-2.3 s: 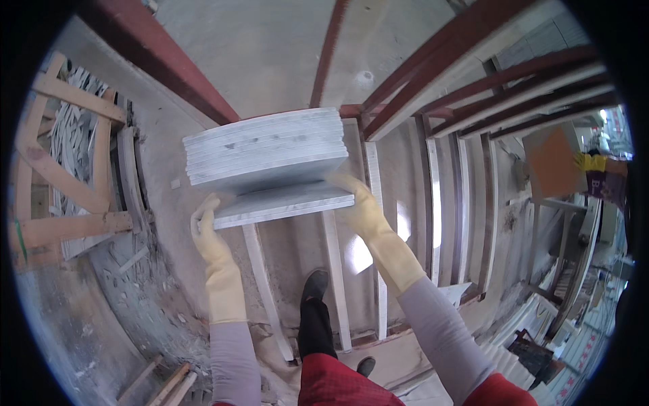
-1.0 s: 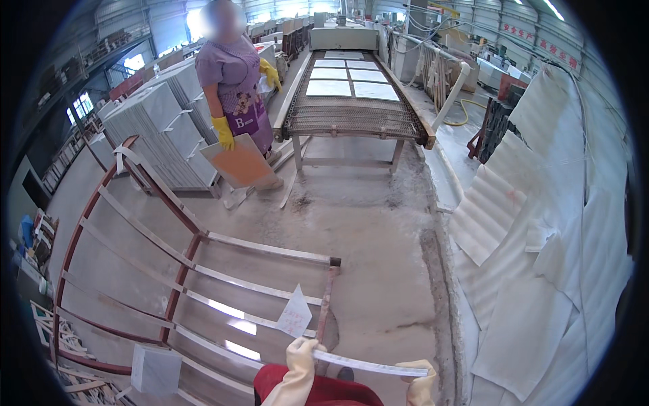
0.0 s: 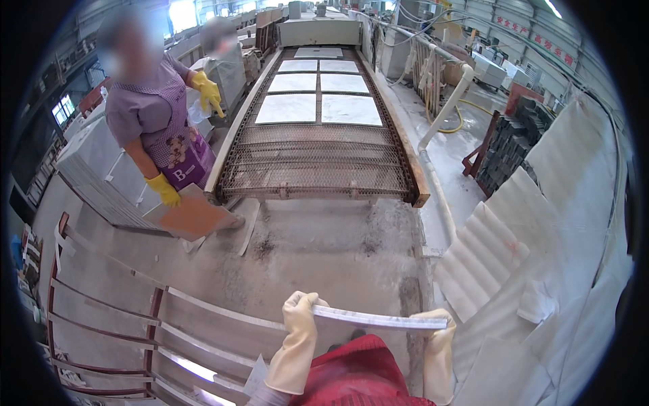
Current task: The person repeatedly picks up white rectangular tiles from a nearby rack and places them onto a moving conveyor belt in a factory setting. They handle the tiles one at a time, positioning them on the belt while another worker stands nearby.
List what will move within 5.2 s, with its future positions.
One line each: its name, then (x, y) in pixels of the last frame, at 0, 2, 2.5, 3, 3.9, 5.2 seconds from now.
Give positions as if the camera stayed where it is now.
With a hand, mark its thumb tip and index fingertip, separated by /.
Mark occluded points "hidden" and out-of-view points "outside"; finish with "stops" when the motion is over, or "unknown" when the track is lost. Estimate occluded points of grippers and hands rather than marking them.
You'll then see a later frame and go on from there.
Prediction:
white marble tile: (379, 322) (364, 214) (357, 209) (357, 207) (314, 176) (281, 171)
white marble tile: (379, 324) hidden hidden hidden (365, 166) (356, 188)
left hand: (312, 294)/(314, 302) (319, 230)/(328, 243) (316, 230)/(324, 241) (318, 227)/(325, 238) (266, 180)/(268, 184) (240, 180)/(247, 186)
right hand: (421, 321)/(423, 319) (393, 172)/(387, 167) (414, 213)/(417, 214) (404, 227)/(406, 232) (354, 171)/(350, 177) (368, 211)/(366, 211)

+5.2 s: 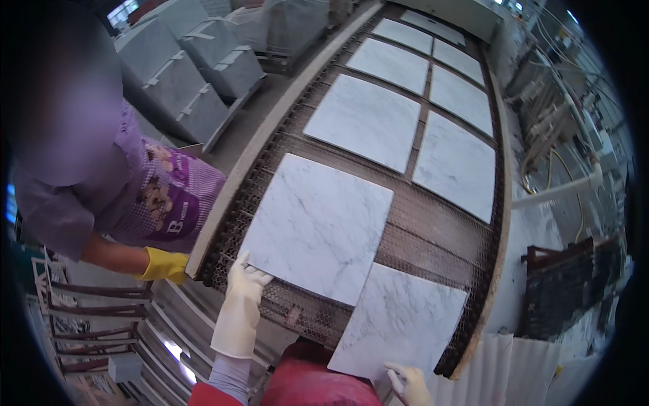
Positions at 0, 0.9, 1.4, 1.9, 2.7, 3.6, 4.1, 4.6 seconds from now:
white marble tile: (318, 225) (317, 219) (317, 219) (317, 219) (321, 215) (325, 213) (323, 205) (323, 205)
white marble tile: (400, 327) (397, 318) (406, 308) (428, 256) (434, 252) (437, 250) (435, 255) (427, 250)
left hand: (245, 250)/(257, 250) (327, 360)/(318, 352) (347, 343)/(347, 343) (372, 288)/(378, 283) (261, 256)/(273, 266) (263, 249)/(271, 262) (266, 270)/(270, 263) (370, 289)/(375, 270)
right hand: (390, 374)/(390, 366) (396, 371)/(378, 375) (410, 361)/(396, 366) (434, 311)/(427, 311) (383, 202)/(393, 182) (412, 185)/(422, 173) (414, 193)/(423, 183) (454, 204)/(462, 199)

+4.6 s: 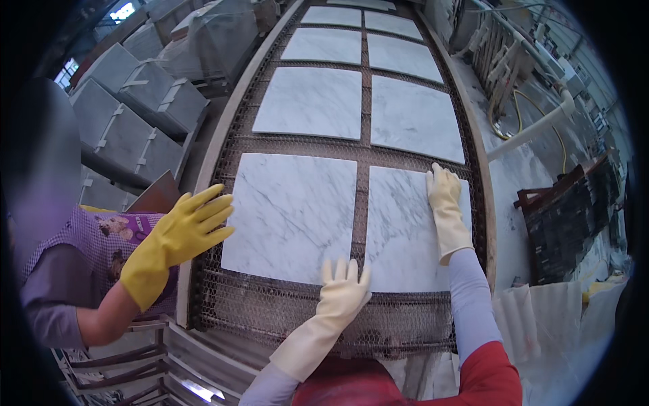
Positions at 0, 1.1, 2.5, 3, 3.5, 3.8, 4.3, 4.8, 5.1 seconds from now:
left hand: (364, 287)/(363, 266) (361, 277)/(367, 258) (428, 368)/(411, 378) (408, 356)/(401, 359) (388, 356)/(395, 350) (391, 391)/(384, 379) (398, 396)/(399, 382) (382, 400)/(381, 388) (366, 404)/(367, 394)
right hand: (430, 173)/(437, 166) (430, 193)/(437, 178) (413, 348)/(410, 339) (402, 362)/(398, 347) (381, 358)/(381, 339) (366, 387)/(356, 363) (375, 404)/(359, 377) (365, 405)/(350, 376) (364, 405)/(345, 376)

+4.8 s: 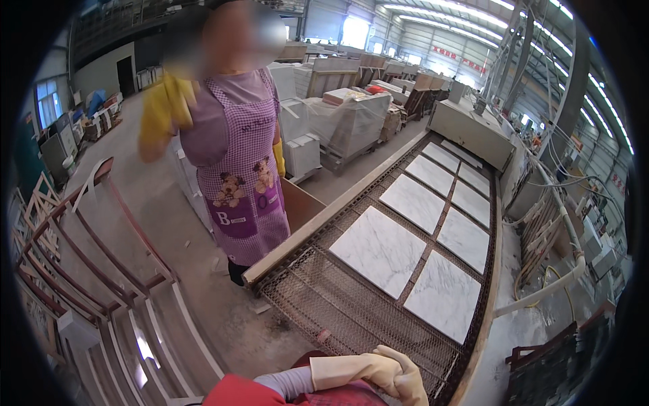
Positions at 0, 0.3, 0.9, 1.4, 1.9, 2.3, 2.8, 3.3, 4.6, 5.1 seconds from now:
left hand: (385, 393)/(385, 387) (370, 395)/(370, 390) (375, 394)/(377, 390) (366, 392)/(372, 389) (367, 396)/(369, 391) (359, 396)/(359, 391) (345, 401)/(342, 396) outside outside unknown
right hand: (382, 379)/(382, 350) (376, 384)/(375, 353) (376, 384)/(374, 355) (372, 385)/(366, 357) (369, 387)/(365, 359) (359, 387)/(360, 357) (354, 389)/(340, 365) outside/(302, 397) outside outside

